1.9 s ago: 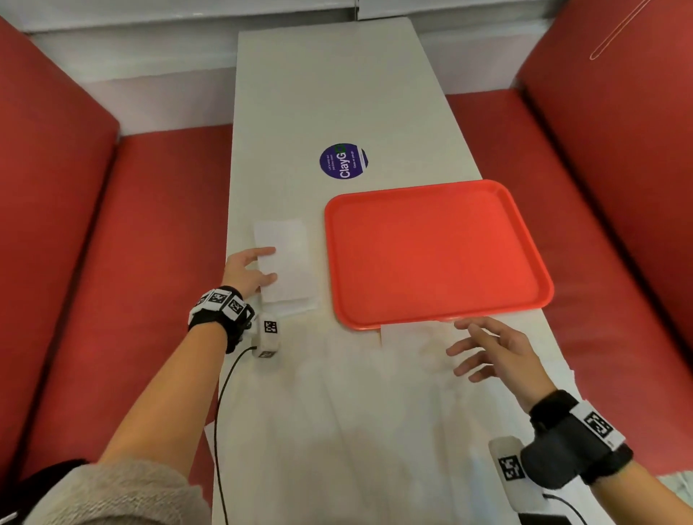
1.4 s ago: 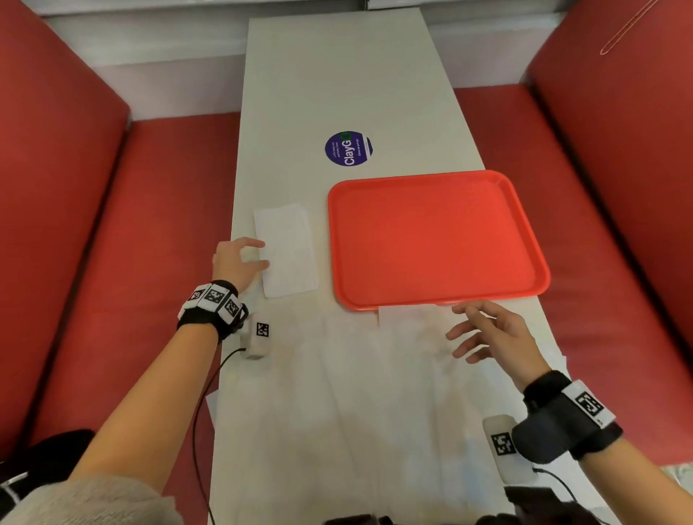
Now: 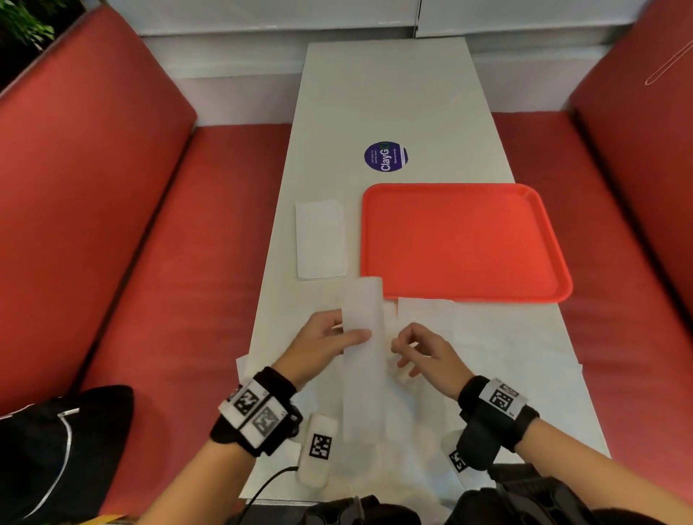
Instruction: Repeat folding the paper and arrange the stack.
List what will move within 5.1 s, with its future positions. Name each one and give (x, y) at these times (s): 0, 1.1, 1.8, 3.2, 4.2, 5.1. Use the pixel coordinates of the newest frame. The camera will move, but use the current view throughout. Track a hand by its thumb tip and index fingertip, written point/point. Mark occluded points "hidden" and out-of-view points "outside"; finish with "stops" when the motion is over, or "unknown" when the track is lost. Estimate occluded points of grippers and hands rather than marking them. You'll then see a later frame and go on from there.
white paper sheet: (364, 357) (384, 340) (364, 281) (330, 235) stops
white paper sheet: hidden hidden hidden hidden (471, 404) (465, 376)
left hand: (368, 331)/(372, 323) (364, 308)/(366, 317) (344, 286)/(346, 257) (327, 235)/(310, 220) (455, 394)/(447, 381) (478, 379)/(472, 374)
right hand: (392, 342)/(399, 348) (393, 332)/(392, 329) (410, 323)/(407, 330) (486, 328)/(482, 331) (490, 384)/(508, 392) (464, 397)/(466, 386)

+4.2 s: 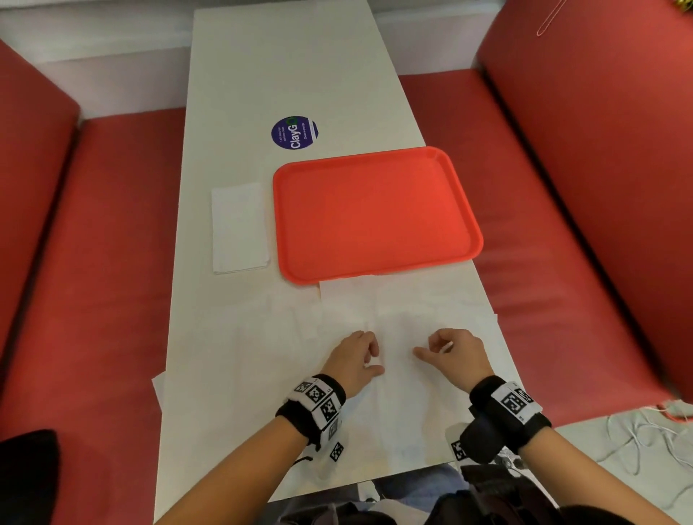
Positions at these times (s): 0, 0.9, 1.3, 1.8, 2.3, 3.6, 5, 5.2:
white paper sheet: (398, 373) (386, 350) (379, 367) (310, 336) (309, 352) (236, 212) (232, 224) (232, 224)
left hand: (383, 367)/(374, 356) (397, 350)/(394, 345) (369, 334)/(373, 322) (257, 308)/(273, 296) (284, 330)/(289, 321) (220, 222)/(220, 197) (352, 360)/(338, 317) (353, 354)/(343, 341)
right hand: (414, 350)/(430, 355) (385, 370)/(387, 359) (400, 342)/(402, 322) (354, 307)/(351, 312) (335, 322)/(340, 329) (370, 272)/(357, 291) (392, 363)/(408, 318) (394, 364)/(410, 321)

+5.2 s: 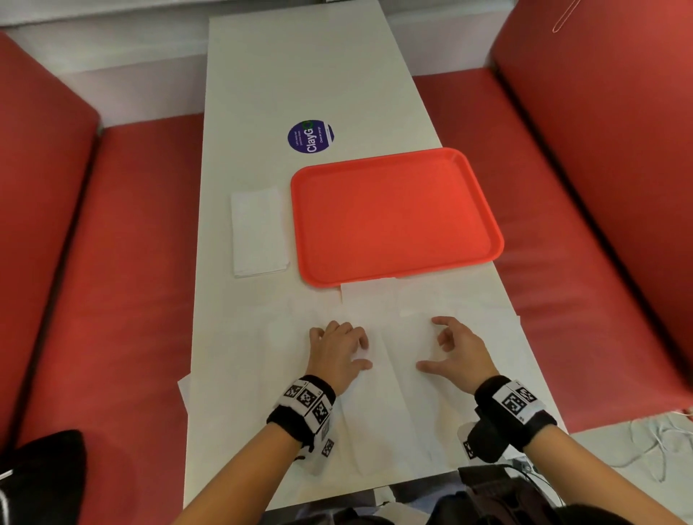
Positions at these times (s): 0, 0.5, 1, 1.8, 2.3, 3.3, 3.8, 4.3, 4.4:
white paper sheet: (390, 388) (400, 352) (377, 330) (287, 265) (259, 224) (254, 233) stops
left hand: (375, 357)/(365, 344) (370, 353)/(359, 334) (342, 325)/(346, 316) (275, 273)/(268, 247) (247, 231)/(240, 207) (285, 365)/(256, 326) (290, 366)/(258, 326) (308, 385)/(297, 385) (301, 384)/(291, 389)
right hand: (417, 367)/(432, 324) (433, 318)/(436, 311) (412, 300)/(411, 307) (407, 285)/(396, 292) (401, 264)/(391, 273) (355, 363)/(356, 355) (359, 361)/(356, 356) stops

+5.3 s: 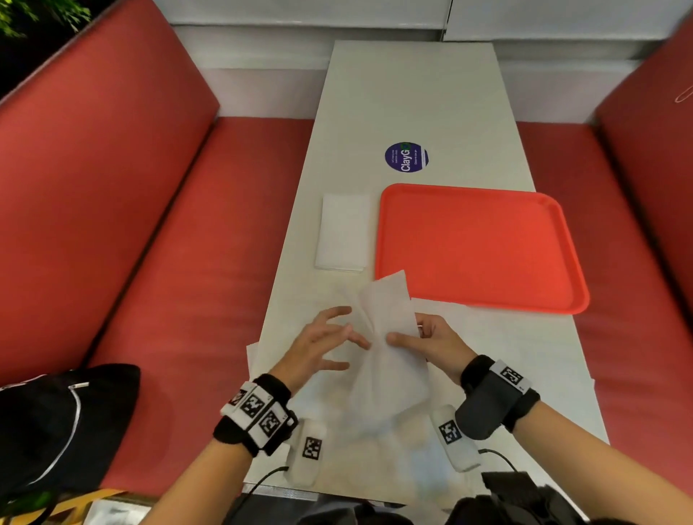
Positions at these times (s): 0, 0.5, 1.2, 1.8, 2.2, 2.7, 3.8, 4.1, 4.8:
white paper sheet: (384, 349) (399, 327) (349, 230) stops
white paper sheet: (460, 327) (460, 327) (460, 327) (460, 327) (460, 327) (492, 364) (537, 359) (506, 371) (440, 363)
left hand: (351, 329)/(360, 345) (382, 335)/(384, 312) (336, 231)/(340, 213) (416, 325)/(417, 318) (453, 349)/(426, 301) (455, 323)/(458, 301) (495, 341)/(468, 331) (463, 352)/(458, 344) (397, 319)/(425, 330)
right hand: (387, 336)/(385, 329) (408, 335)/(403, 306) (457, 318)/(453, 300) (501, 356)/(502, 344) (483, 403)/(494, 381) (488, 399)/(495, 383) (540, 352)/(540, 335) (530, 361)/(529, 358) (455, 325)/(459, 326)

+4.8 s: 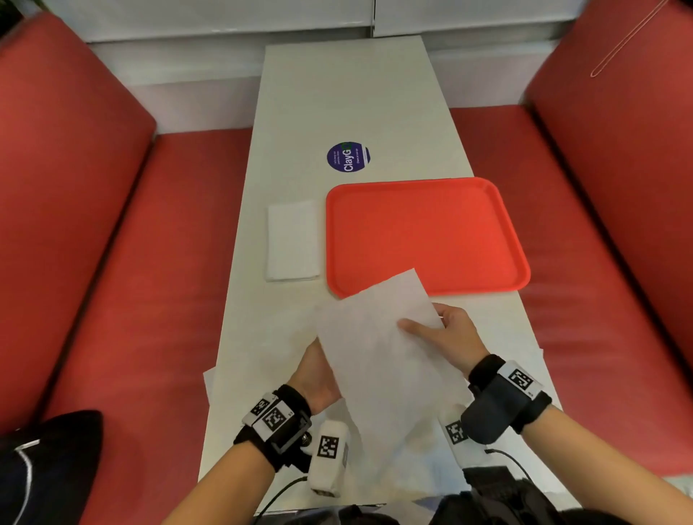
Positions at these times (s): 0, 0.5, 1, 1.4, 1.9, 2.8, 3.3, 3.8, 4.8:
white paper sheet: (384, 363) (381, 358) (404, 338) (324, 272) (298, 236) stops
left hand: (344, 323)/(370, 331) (345, 320)/(377, 328) (380, 355)/(384, 343) (304, 278)/(309, 263) (283, 239)/(286, 218) (391, 341)/(388, 339) (430, 365)/(418, 356) (431, 361)/(420, 361) (434, 387)/(426, 348)
right hand: (401, 321)/(407, 320) (403, 317)/(409, 314) (410, 309)/(405, 308) (417, 302)/(413, 310) (445, 293)/(438, 300) (474, 384)/(481, 378) (466, 407)/(480, 393) (477, 390)/(499, 379) (459, 389)/(467, 372)

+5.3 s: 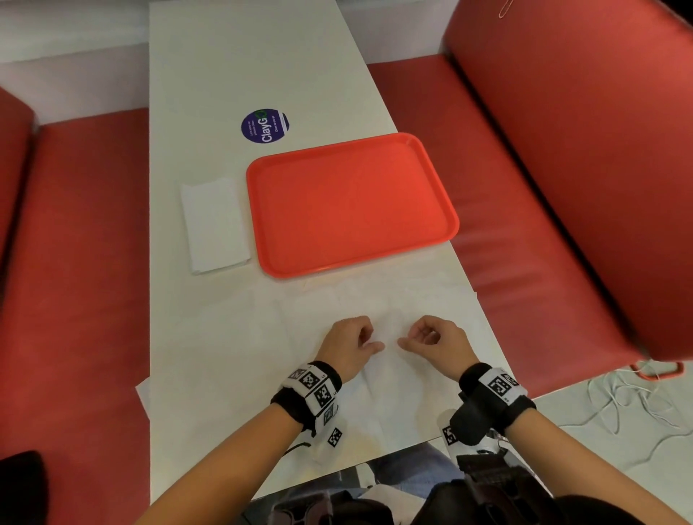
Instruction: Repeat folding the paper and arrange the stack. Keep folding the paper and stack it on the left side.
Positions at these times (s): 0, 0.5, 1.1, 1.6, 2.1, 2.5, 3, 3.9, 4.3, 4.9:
white paper sheet: (395, 366) (400, 331) (364, 333) (289, 295) (209, 221) (217, 225) stops
white paper sheet: hidden hidden hidden hidden hidden hidden hidden (389, 363) (382, 313) (343, 312)
left hand: (382, 342)/(369, 336) (329, 289)/(332, 299) (325, 330)/(334, 317) (270, 307)/(267, 281) (191, 215)/(191, 179) (205, 228)/(203, 199) (230, 228)/(224, 213) (390, 313)/(378, 312) (313, 285)/(310, 270) (329, 305)/(325, 286)
right hand: (398, 342)/(412, 340) (384, 324)/(384, 311) (383, 302)/(385, 287) (357, 286)/(355, 280) (382, 276)/(382, 272) (390, 272)/(389, 270) (388, 290)/(389, 287) (380, 343)/(393, 313) (376, 292)/(373, 264) (345, 292)/(355, 262)

